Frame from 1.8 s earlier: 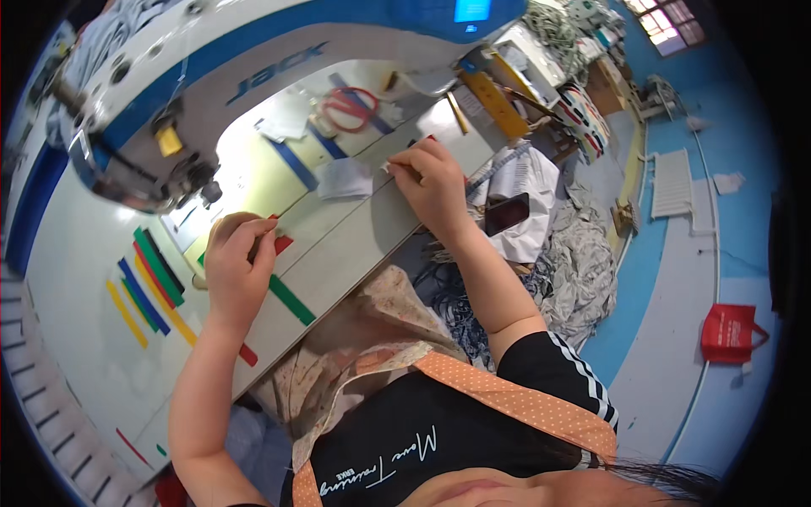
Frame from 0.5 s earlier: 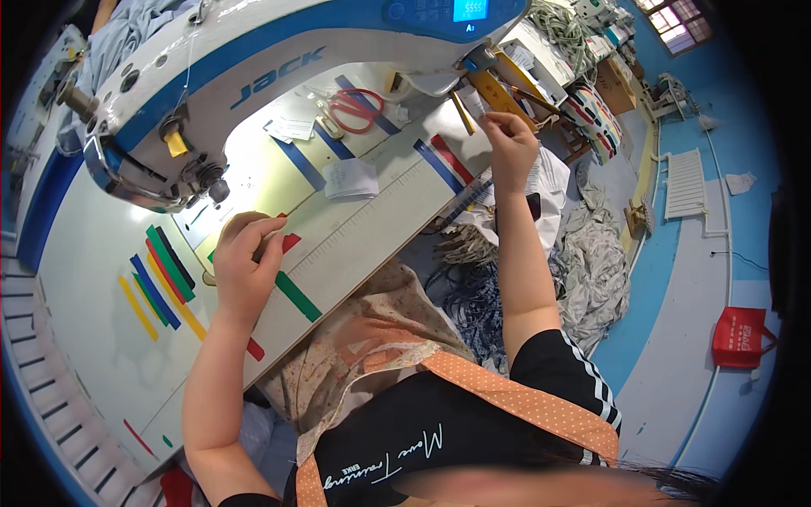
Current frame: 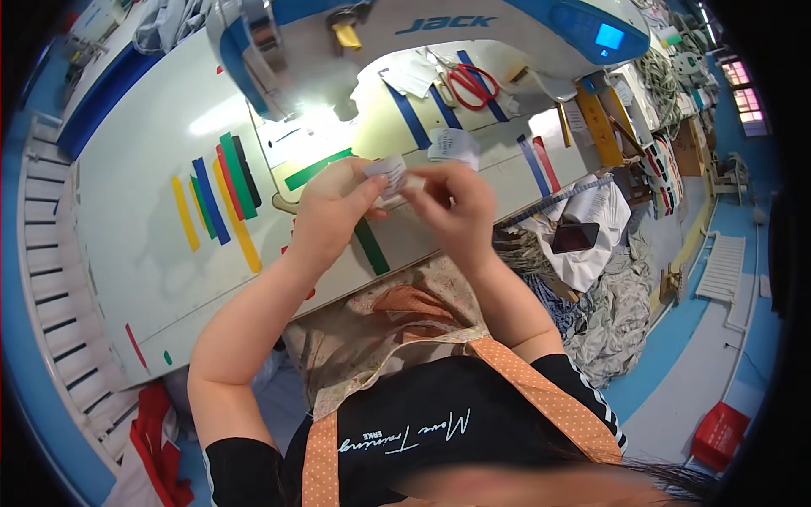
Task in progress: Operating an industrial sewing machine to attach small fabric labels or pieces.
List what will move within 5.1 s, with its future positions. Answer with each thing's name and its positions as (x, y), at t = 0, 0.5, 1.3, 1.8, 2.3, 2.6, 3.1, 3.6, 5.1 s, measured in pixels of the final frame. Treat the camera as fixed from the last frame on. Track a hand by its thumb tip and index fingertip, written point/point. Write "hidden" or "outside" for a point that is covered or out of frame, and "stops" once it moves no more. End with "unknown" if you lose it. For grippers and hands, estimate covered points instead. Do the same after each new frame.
white printed care label: (387, 175) (360, 181) (355, 178) (359, 180) (361, 182) (362, 183) (366, 184) (368, 201) (356, 194)
white printed care label: hidden hidden hidden hidden hidden (420, 90) (362, 155) (368, 181) (356, 188)
left hand: (381, 179)/(383, 170) (344, 174)/(344, 175) (336, 177)/(336, 180) (340, 180)/(339, 184) (343, 182)/(343, 183) (343, 182)/(343, 182) (342, 184)/(350, 180) (352, 204)/(350, 197) (337, 184)/(342, 185)
right hand: (413, 182)/(418, 175) (402, 180)/(399, 180) (428, 90)/(429, 82) (428, 87)/(432, 83) (428, 94)/(430, 88) (437, 86)/(436, 82) (394, 178)/(385, 177) (380, 174)/(378, 160) (370, 171)/(375, 169)

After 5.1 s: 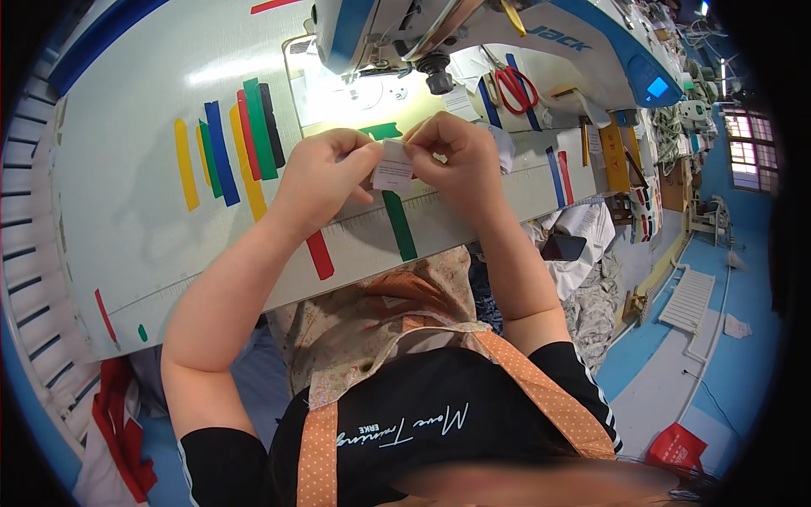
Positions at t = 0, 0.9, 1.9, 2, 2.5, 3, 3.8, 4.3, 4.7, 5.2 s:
white brand label with dark lettering: (486, 143) (486, 143) (486, 143) (486, 143) (485, 143) (485, 145) (411, 183) (392, 181) (391, 179) (397, 167)
right hand: (412, 150)/(418, 149) (410, 149)/(415, 149) (501, 148)/(506, 136) (498, 147)/(503, 139) (499, 147)/(506, 144) (505, 143)/(511, 141) (427, 179)/(429, 168) (411, 164)/(414, 155) (407, 157)/(411, 153) (411, 150)/(413, 144)

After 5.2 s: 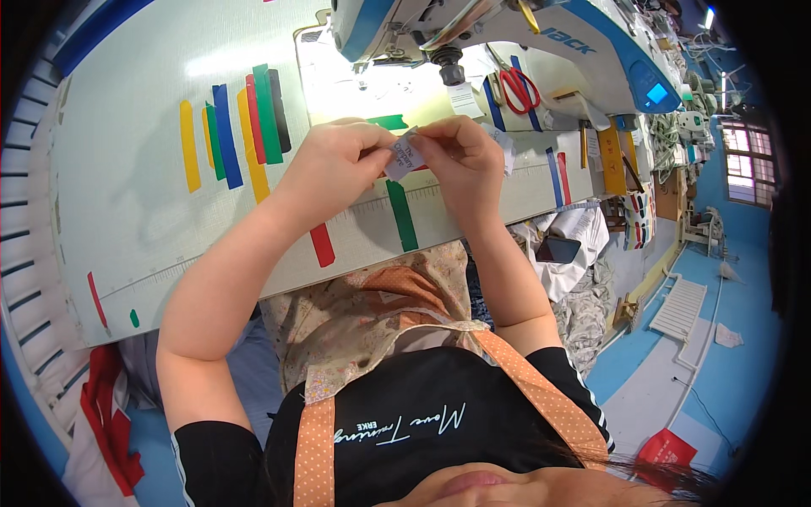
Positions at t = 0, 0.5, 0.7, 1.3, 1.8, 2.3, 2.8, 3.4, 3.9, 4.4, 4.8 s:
white brand label with dark lettering: (403, 157) (377, 114) (369, 113) (364, 114) (365, 119) (364, 116) (372, 114) (376, 115) (380, 118) (381, 122) (353, 109)
left hand: (383, 156)/(388, 149) (349, 121)/(366, 103) (344, 122)/(361, 103) (340, 119)/(351, 103) (342, 121)/(350, 112) (349, 117)/(352, 95) (354, 117)/(359, 97) (358, 116)/(370, 95) (359, 119)/(373, 97) (353, 121)/(369, 109) (327, 108)/(339, 101)
right hand: (416, 143)/(418, 137) (403, 116)/(393, 103) (396, 113)/(387, 99) (394, 113)/(385, 95) (390, 115)/(381, 101) (385, 117)/(389, 98) (396, 111)/(385, 87) (398, 107)/(390, 82) (406, 104)/(394, 87) (398, 110)/(395, 101) (375, 128)/(367, 108)

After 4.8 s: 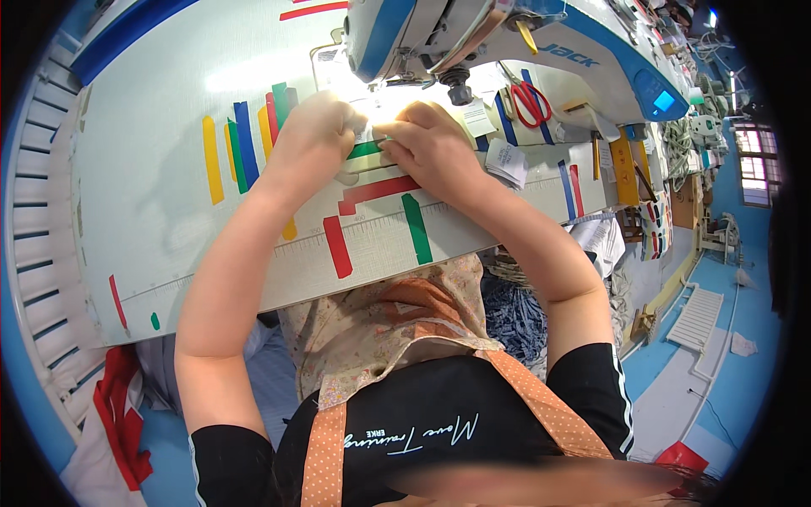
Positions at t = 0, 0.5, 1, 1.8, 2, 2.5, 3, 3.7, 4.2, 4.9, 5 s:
white brand label with dark lettering: (369, 127) (368, 121) (371, 121) (375, 113) (374, 110) (364, 103) hidden hidden hidden hidden hidden
left hand: (343, 126)/(355, 119) (348, 118)/(356, 115) (356, 123)/(358, 116) (351, 120)/(351, 113) (350, 113)/(355, 107) (343, 106)/(341, 101) (346, 101)/(340, 102) (356, 144)/(362, 137) (392, 157)/(397, 150) stops
right hand: (390, 145)/(382, 126) (393, 147)/(382, 128) (398, 147)/(385, 129) (412, 116)/(424, 99) (415, 94)/(427, 78) (416, 104)/(425, 83) (435, 100)/(447, 75) (527, 139)/(523, 129) (473, 88)/(476, 72) (547, 167)/(554, 157) (522, 174)/(530, 155)

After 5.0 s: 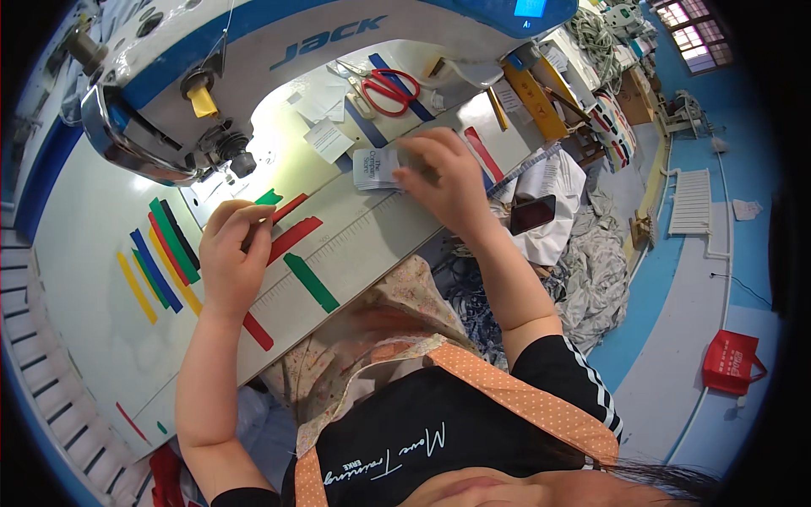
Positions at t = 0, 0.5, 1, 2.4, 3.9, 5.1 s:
white printed care label: hidden hidden hidden (352, 176) hidden (289, 206)
left hand: (264, 222)/(267, 213) (312, 183)/(321, 158) (312, 166)/(319, 143) (336, 185)/(335, 169) (290, 214)/(296, 193) (286, 219)/(281, 208)
right hand: (407, 169)/(405, 146) (401, 173)/(399, 157) (508, 98)/(516, 92) (359, 184)/(361, 164) (320, 161)/(308, 141) (371, 310)/(345, 290)

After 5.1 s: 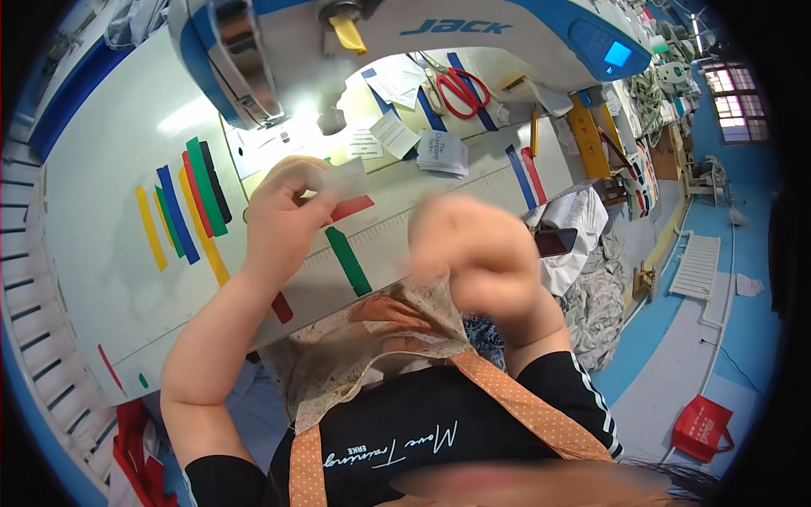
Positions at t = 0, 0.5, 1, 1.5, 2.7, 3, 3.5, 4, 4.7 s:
white printed care label: (394, 134) (394, 134) (396, 133) (371, 185) (350, 196) (345, 210) (341, 204) stops
white printed care label: (343, 180) (326, 183) (334, 186) (340, 201) (326, 185) (332, 189) (337, 198) stops
left hand: (338, 192)/(334, 180) (313, 189)/(314, 183) (320, 187)/(322, 185) (323, 185)/(329, 180) (316, 177)/(324, 180) (321, 184)/(329, 185) stops
right hand: (433, 302)/(411, 277) (418, 146)/(406, 126) (420, 142)/(407, 125) (396, 185)/(381, 180) (373, 180)/(378, 176) (369, 186)/(375, 181) (363, 185)/(364, 180) (362, 186)/(363, 182) (351, 189)/(357, 180)

